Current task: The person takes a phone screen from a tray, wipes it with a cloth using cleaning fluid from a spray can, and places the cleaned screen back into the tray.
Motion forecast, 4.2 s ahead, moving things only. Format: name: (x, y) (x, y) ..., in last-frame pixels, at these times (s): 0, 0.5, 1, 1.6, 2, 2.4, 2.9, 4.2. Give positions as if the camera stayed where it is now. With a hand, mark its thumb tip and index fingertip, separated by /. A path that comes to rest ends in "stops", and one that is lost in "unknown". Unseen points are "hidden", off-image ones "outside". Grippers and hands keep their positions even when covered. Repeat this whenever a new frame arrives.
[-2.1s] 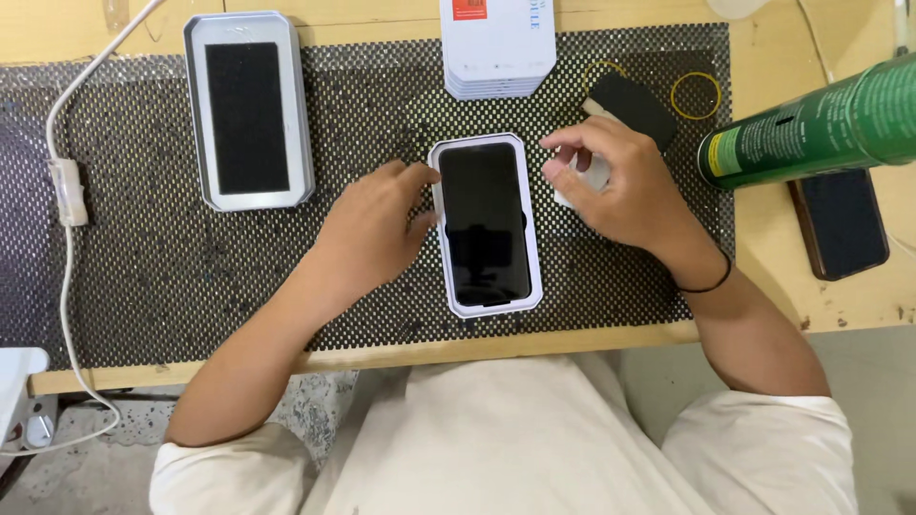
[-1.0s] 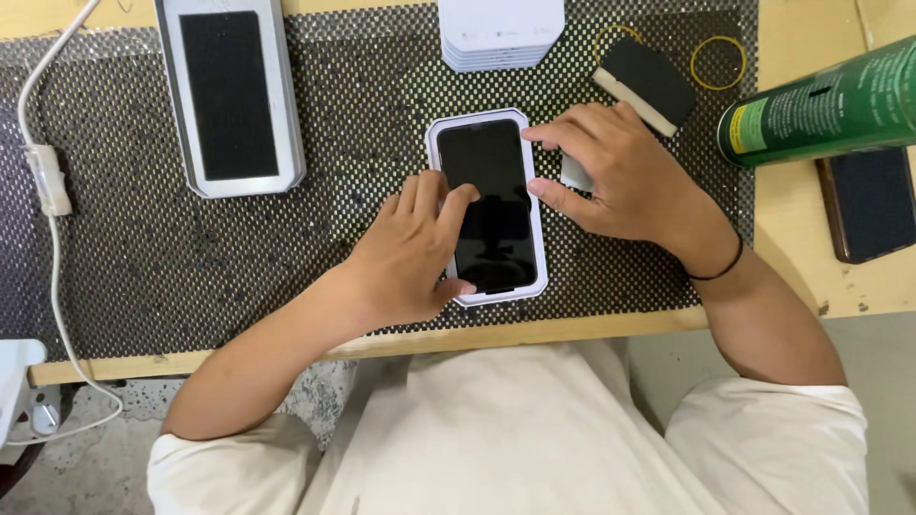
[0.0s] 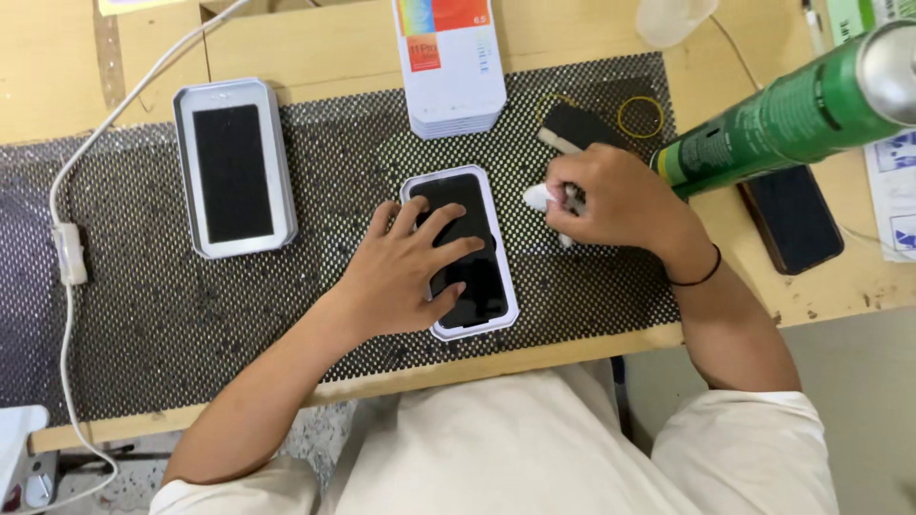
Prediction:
white wiping cloth: (544, 199) (598, 218) outside outside (707, 150) (460, 244) (405, 226) (436, 295)
left hand: (455, 291)/(476, 247) (470, 280)/(488, 244) (468, 253)/(481, 215) (466, 250)/(477, 207) (446, 230)/(449, 184) (430, 311)/(414, 168) stops
right hand: (544, 206)/(567, 205) (564, 223)/(542, 212) outside outside outside (483, 247)/(481, 246) (440, 229)/(442, 239) (464, 305)/(463, 302)

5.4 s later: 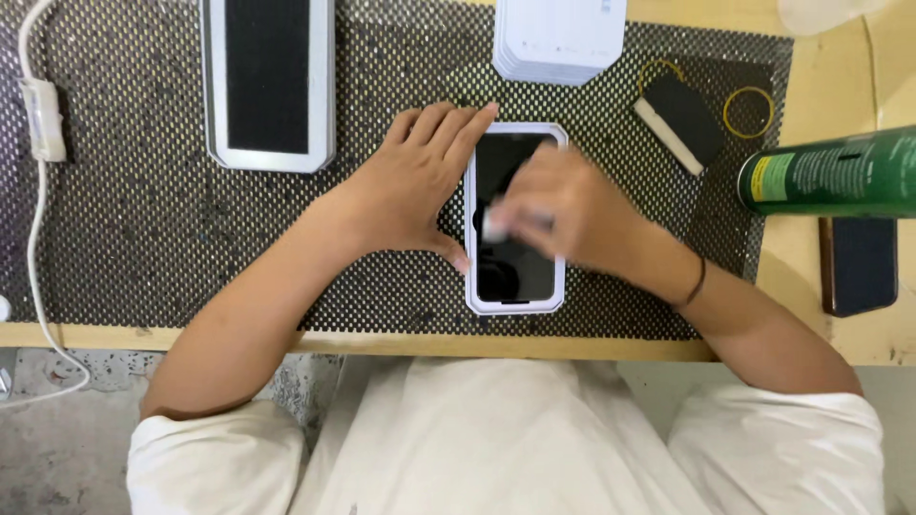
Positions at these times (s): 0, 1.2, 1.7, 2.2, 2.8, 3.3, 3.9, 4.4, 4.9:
white wiping cloth: (495, 225) (543, 150) (515, 232) (486, 264) (517, 200) (486, 186) (555, 302) (607, 147) (618, 143)
white tray with face-up black screen: (515, 217) (508, 222) (510, 216) (514, 220) (513, 221) (515, 239) (508, 242) (512, 279) (512, 279)
orange and white foam-lined lid: (268, 72) (268, 72) (268, 72) (268, 72) (268, 72) (268, 72) (268, 72) (257, 59) (516, 175)
left hand: (468, 276)/(491, 105) (463, 277)/(486, 103) (466, 273)/(489, 105) (467, 272)/(491, 105) (465, 269)/(490, 103) (461, 281)/(486, 109) (460, 273)/(485, 102) (347, 75)/outside (475, 140)/(514, 105)
right hand: (499, 227)/(501, 229) (539, 141)/(551, 143) (527, 229)/(526, 241) (489, 264)/(492, 261) (518, 203)/(522, 213) (487, 185)/(497, 181) (543, 298)/(550, 294) (595, 153)/(598, 129) (580, 194)/(582, 111)

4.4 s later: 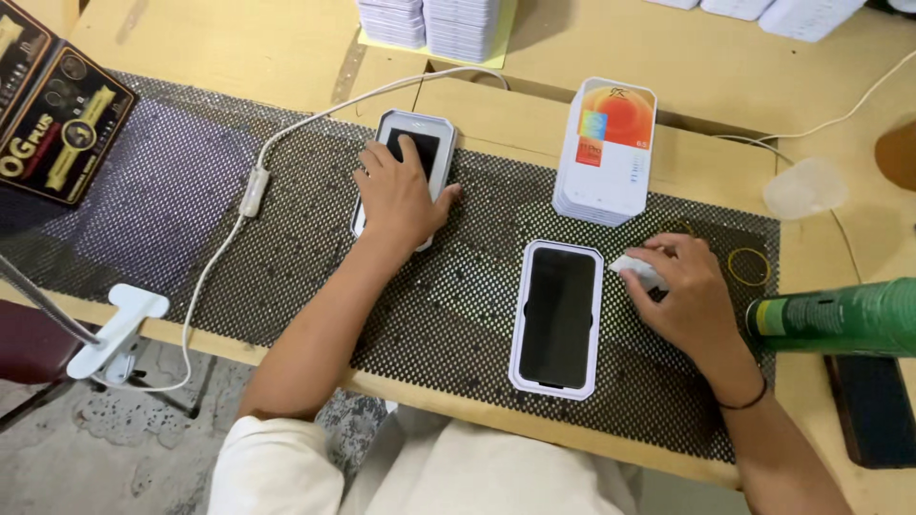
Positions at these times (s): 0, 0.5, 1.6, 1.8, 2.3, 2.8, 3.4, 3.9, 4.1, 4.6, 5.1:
orange and white foam-lined lid: (405, 179) (574, 262) (568, 313) (566, 314) (562, 316) (549, 275) (408, 167) (405, 173) (404, 173) (385, 166) (388, 164)
left hand: (457, 196)/(399, 138) (551, 234)/(574, 223) (543, 389)/(573, 256) (534, 393)/(569, 260) (563, 295)/(519, 254) (586, 339)/(533, 230) (457, 200)/(404, 140) (461, 195)/(391, 132) (450, 195)/(389, 133) (436, 184)/(369, 114) (578, 352)/(583, 308)
right hand: (627, 273)/(630, 256) (615, 294)/(619, 239) (583, 374)/(602, 268) (583, 384)/(598, 270) (600, 323)/(612, 290) (603, 319)/(589, 278) (608, 311)/(563, 293) (601, 313)/(557, 302) (601, 313)/(557, 304) (603, 310)/(563, 302) (581, 318)/(585, 323)

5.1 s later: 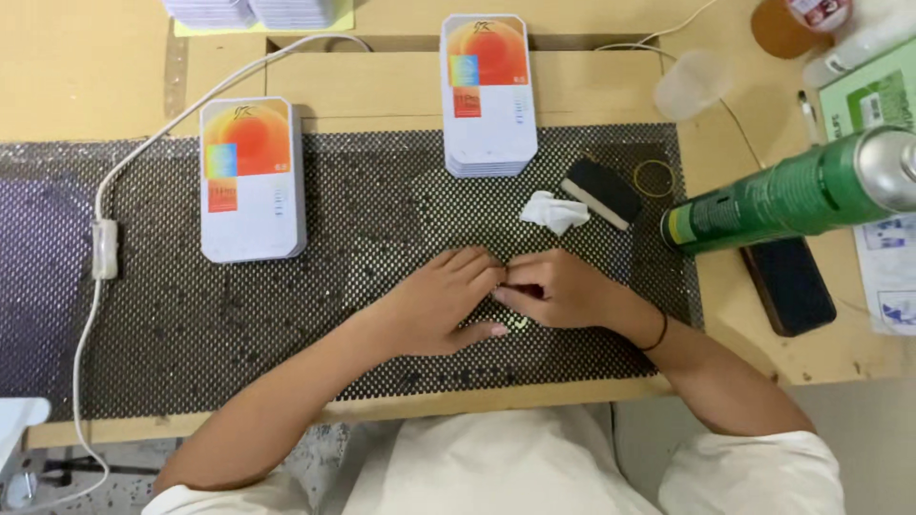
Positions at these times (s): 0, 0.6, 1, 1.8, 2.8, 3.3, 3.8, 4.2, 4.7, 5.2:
orange and white foam-lined lid: (488, 89) (488, 89) (486, 103) (483, 272) (431, 259) (393, 266) (380, 237) (392, 122) (409, 126) (409, 126)
left hand: (502, 328)/(498, 280) (479, 192)/(463, 128) (480, 185)/(463, 131) (489, 368)/(470, 297) (435, 361)/(427, 287) (380, 311)/(342, 276) (422, 301)/(390, 250) (435, 183)/(403, 136) (455, 267)/(446, 254) (466, 309)/(448, 274)
right hand: (497, 292)/(504, 294) (499, 312)/(493, 311) (510, 271)/(501, 263) (530, 274)/(529, 255) (534, 286)/(547, 293) (530, 280)/(530, 284) (532, 282)/(529, 286) (530, 281)/(529, 284) (530, 254)/(529, 254) (520, 273)/(516, 249)

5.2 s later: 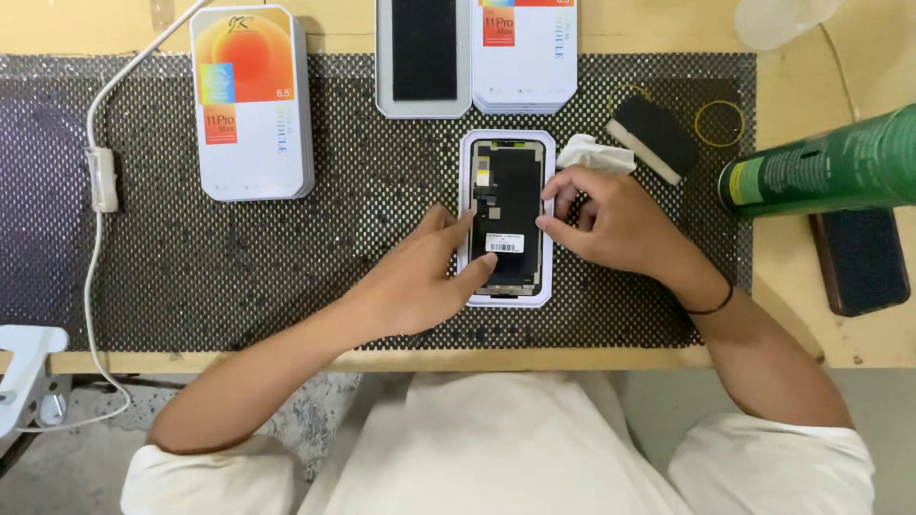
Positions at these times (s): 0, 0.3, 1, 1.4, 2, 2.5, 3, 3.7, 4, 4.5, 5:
phone screen with barcode sticker: (507, 217) (507, 216) (491, 185) (549, 190) (417, 117) (426, 124) (440, 134) (517, 197) (509, 213) (535, 218) (561, 222)
white printed paper card: hidden hidden hidden hidden (542, 197) (506, 211) (504, 229) (497, 219) (494, 213) (487, 203) (487, 203)
left hand: (486, 262)/(468, 220) (480, 247)/(464, 215) (453, 201)/(444, 162) (513, 218)/(493, 165) (401, 148)/(403, 133) (411, 152)/(408, 136) (424, 155)/(419, 141) (489, 210)/(484, 196) (509, 219)/(480, 214) (476, 204)/(487, 204) (503, 220)/(510, 223)
right hand: (548, 224)/(546, 197) (548, 230)/(547, 188) (556, 207)/(559, 173) (569, 208)/(555, 167) (550, 202)/(541, 204) (521, 222)/(528, 206) (513, 233)/(538, 233) (539, 220)/(524, 164) (523, 243)/(513, 207) (540, 221)/(544, 216) (530, 214)/(575, 230)

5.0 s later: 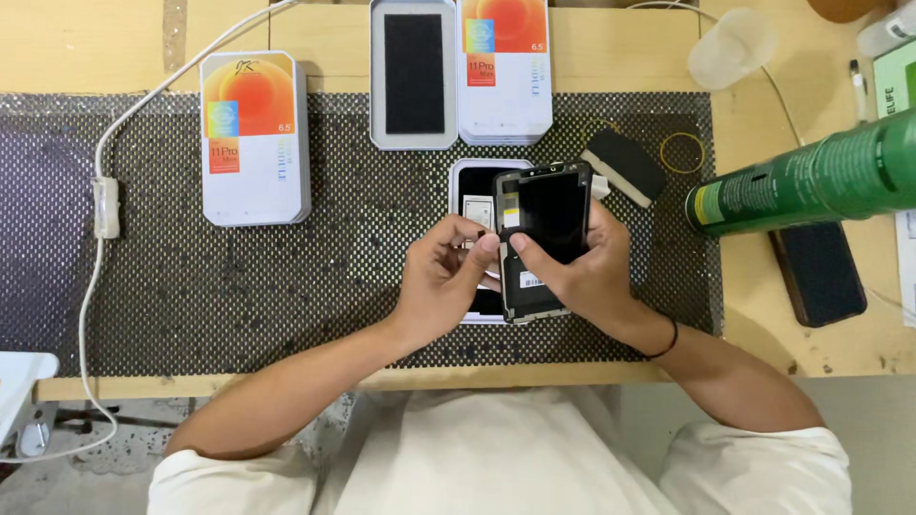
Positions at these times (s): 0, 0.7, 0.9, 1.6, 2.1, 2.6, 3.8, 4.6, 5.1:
phone screen with barcode sticker: (544, 240) (539, 236) (537, 235) (541, 232) (536, 237) (524, 243) (524, 244) (534, 239) (538, 236)
left hand: (490, 238)/(496, 241) (479, 224)/(493, 230) (480, 223)/(493, 229) (475, 223)/(487, 227) (495, 239)/(488, 217) (491, 236)/(491, 226) (492, 235)/(491, 226) (479, 237)/(468, 223) (485, 241)/(483, 238)
right hand: (514, 232)/(555, 245) (523, 226)/(544, 233) (521, 223)/(544, 231) (525, 217)/(545, 223) (522, 225)/(545, 232) (528, 236)/(536, 241) (523, 236)/(539, 245) (543, 237)/(541, 226) (549, 231)/(549, 207)

